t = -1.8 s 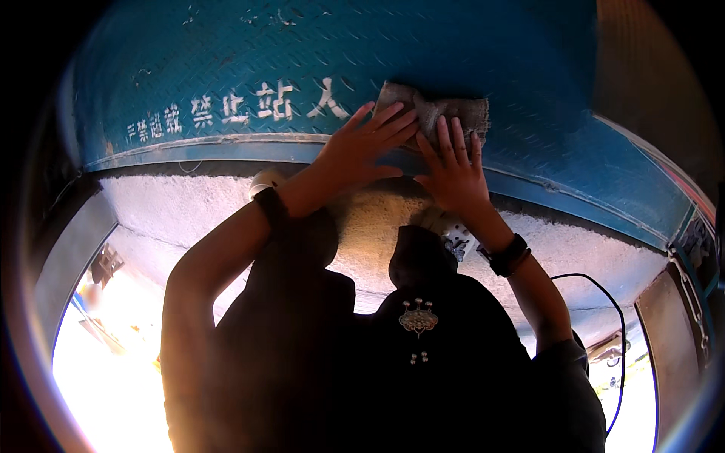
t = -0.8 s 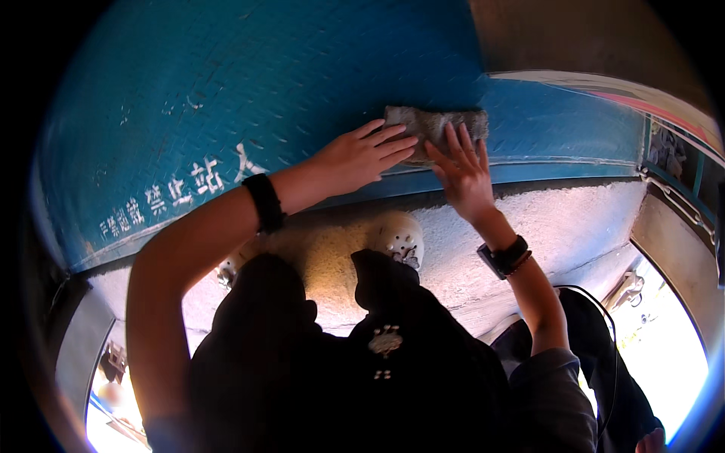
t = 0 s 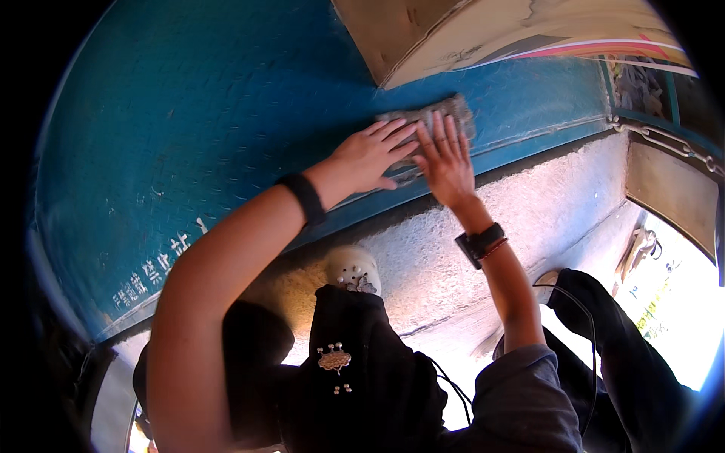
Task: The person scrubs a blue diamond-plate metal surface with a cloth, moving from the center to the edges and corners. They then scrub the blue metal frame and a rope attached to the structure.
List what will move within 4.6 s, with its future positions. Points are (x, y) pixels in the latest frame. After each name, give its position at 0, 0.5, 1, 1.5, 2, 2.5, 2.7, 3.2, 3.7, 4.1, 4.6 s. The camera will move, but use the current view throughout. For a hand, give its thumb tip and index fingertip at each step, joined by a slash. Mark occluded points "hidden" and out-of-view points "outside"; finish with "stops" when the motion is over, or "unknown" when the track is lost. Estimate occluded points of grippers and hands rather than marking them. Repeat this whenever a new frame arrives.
folded gray-brown cloth: (428, 128) (448, 112) (423, 111) (481, 96) (483, 103) stops
left hand: (392, 184)/(414, 141) (416, 170)/(418, 134) (394, 164)/(394, 123) (458, 138)/(461, 102) (392, 178)/(396, 146) (214, 368)/(217, 361) outside outside outside outside outside
right hand: (414, 157)/(418, 124) (425, 132)/(427, 112) (399, 125)/(396, 104) (467, 106)/(464, 87) (412, 171)/(415, 141) (383, 379)/(418, 373) outside/(427, 452) outside outside outside outside

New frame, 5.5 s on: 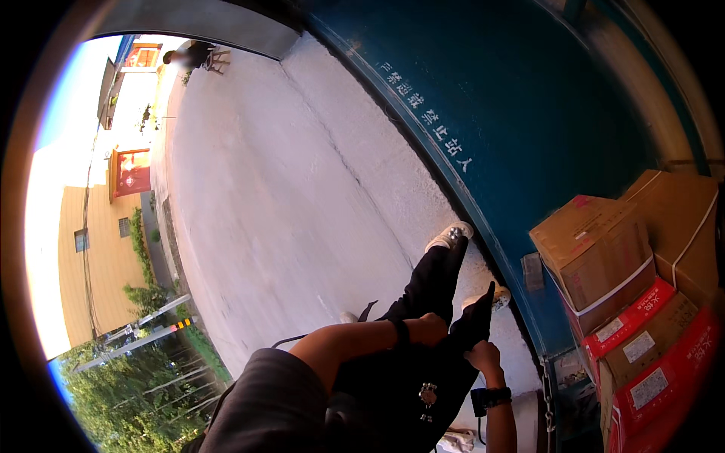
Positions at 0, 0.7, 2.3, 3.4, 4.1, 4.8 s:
folded gray-brown cloth: (532, 272) (532, 272) (532, 272) (538, 267) (553, 298) (562, 314)
left hand: (431, 345)/(431, 340) (425, 398)/(426, 395) (500, 339)/(496, 332) (535, 266)/(544, 258) (554, 303)/(561, 293) (553, 319)/(563, 314)
right hand: (465, 354)/(474, 356) (452, 389)/(454, 396) (477, 371)/(479, 372) (532, 274)/(544, 267) (556, 308)/(561, 301) (559, 317)/(566, 313)

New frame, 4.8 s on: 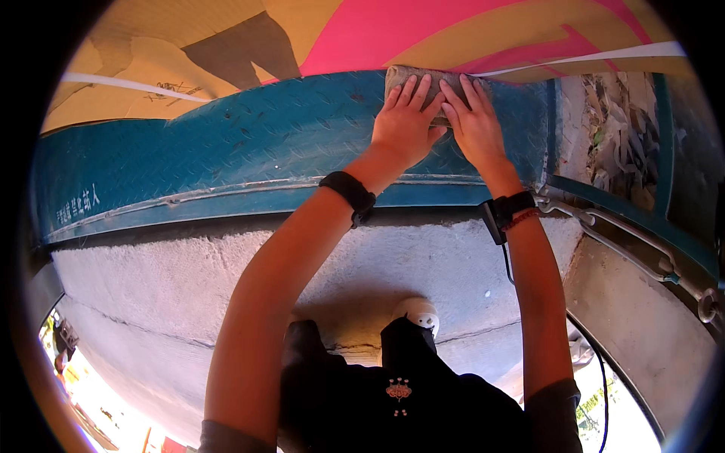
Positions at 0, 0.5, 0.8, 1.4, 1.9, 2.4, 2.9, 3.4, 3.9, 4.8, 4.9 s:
folded gray-brown cloth: (436, 95) (502, 104) (513, 117) (469, 136) (270, 151) (214, 174) (336, 162) (508, 184) (437, 194) (193, 209) (178, 208)
left hand: (442, 127)/(443, 93) (496, 134)/(508, 110) (500, 147)/(514, 127) (445, 151)/(467, 138) (251, 177)/(276, 154) (218, 221)/(217, 191) (333, 206)/(342, 171) (479, 199)/(496, 188) (420, 208)/(428, 199) (191, 227)/(199, 214) (171, 226)/(177, 214)
right hand: (447, 107)/(444, 85) (511, 120)/(514, 105) (516, 139)/(524, 126) (454, 153)/(480, 137) (287, 167)/(290, 139) (232, 195)/(223, 174) (355, 179)/(350, 160) (504, 199)/(507, 188) (450, 208)/(452, 191) (236, 216)/(217, 204) (207, 218)/(190, 206)

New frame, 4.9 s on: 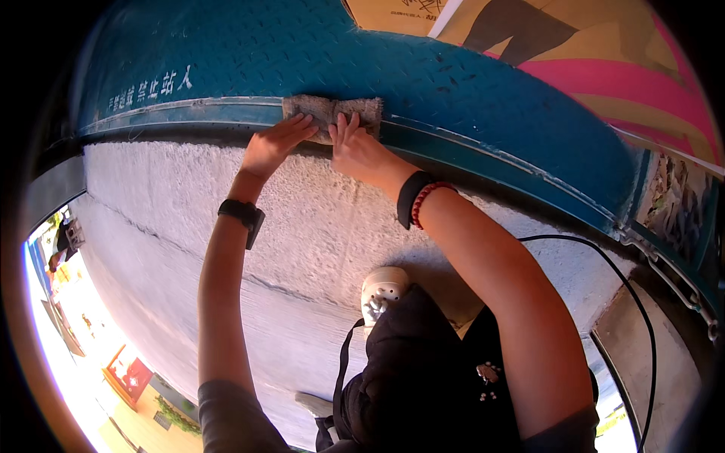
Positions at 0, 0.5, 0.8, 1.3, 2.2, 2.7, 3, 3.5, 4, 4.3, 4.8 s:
folded gray-brown cloth: (332, 118) (354, 123) (442, 167) (494, 242) (557, 248) (566, 259) (605, 293) (693, 287) (709, 281) (704, 295) (711, 291)
left hand: (295, 137)/(313, 126) (320, 149)/(338, 135) (408, 175)/(426, 160) (469, 207)/(482, 208) (558, 270)/(562, 224) (546, 283)/(565, 247) (600, 286)/(624, 263) (698, 268)/(707, 267) unknown
right hand: (349, 144)/(333, 124) (379, 143)/(373, 132) (474, 171)/(468, 161) (523, 223)/(504, 221) (575, 232)/(553, 220) (574, 256)/(567, 244) (610, 299)/(607, 263) (687, 312)/(687, 294) (697, 302)/(699, 295) (700, 303)/(702, 299) (712, 306)/(711, 304)

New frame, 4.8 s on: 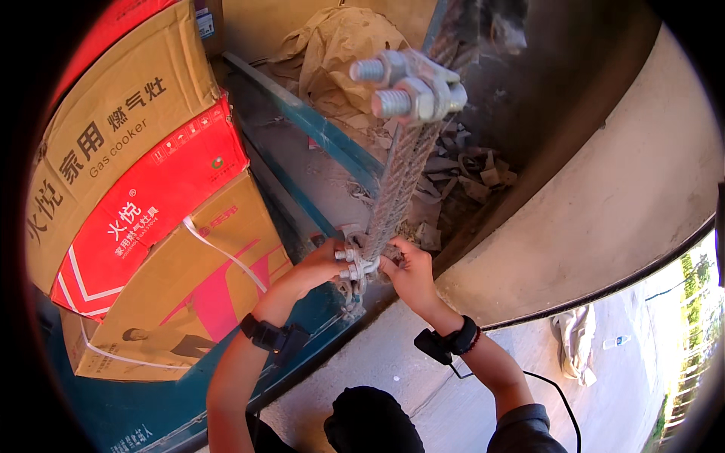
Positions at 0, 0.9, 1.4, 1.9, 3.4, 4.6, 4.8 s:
folded gray-brown cloth: (372, 249) (377, 262) (386, 246) (383, 229) hidden (274, 308) (284, 336)
left hand: (354, 263)/(353, 245) (366, 273)/(351, 261) (377, 257)/(367, 237) (383, 237)/(370, 222) unknown
right hand: (371, 260)/(383, 249) (397, 261)/(402, 249) (429, 238)/(396, 238) (423, 213)/(421, 198) unknown

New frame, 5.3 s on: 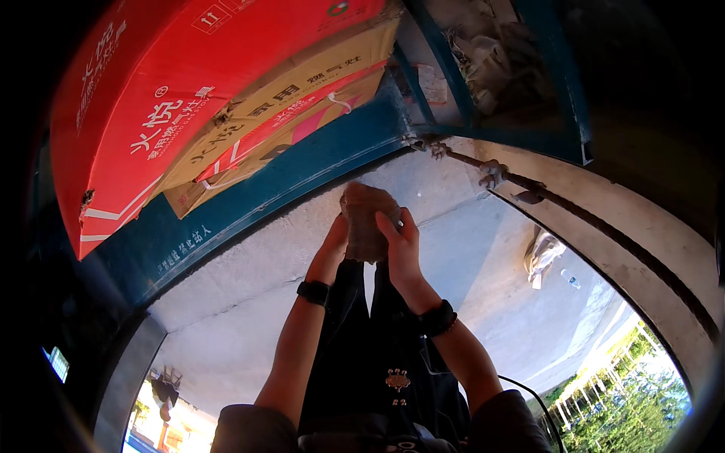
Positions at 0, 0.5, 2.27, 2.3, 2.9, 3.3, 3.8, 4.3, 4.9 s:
folded gray-brown cloth: (369, 221) (395, 129) (468, 113) (469, 114) (434, 30) (425, 18) stops
left hand: (366, 206)/(370, 202) (393, 135)/(386, 117) (470, 128)/(459, 126) (470, 128)/(460, 126) (433, 45)/(423, 42) (430, 39)/(405, 25) (427, 97)/(414, 70) (410, 231)/(406, 230) (385, 250)/(383, 244)
right hand: (381, 215)/(383, 212) (430, 186)/(426, 179) (473, 135)/(468, 128) (474, 137)/(471, 130) (438, 57)/(442, 49) (485, 57)/(482, 47) (519, 173)/(512, 168) (494, 253)/(493, 244) (444, 259)/(445, 248)

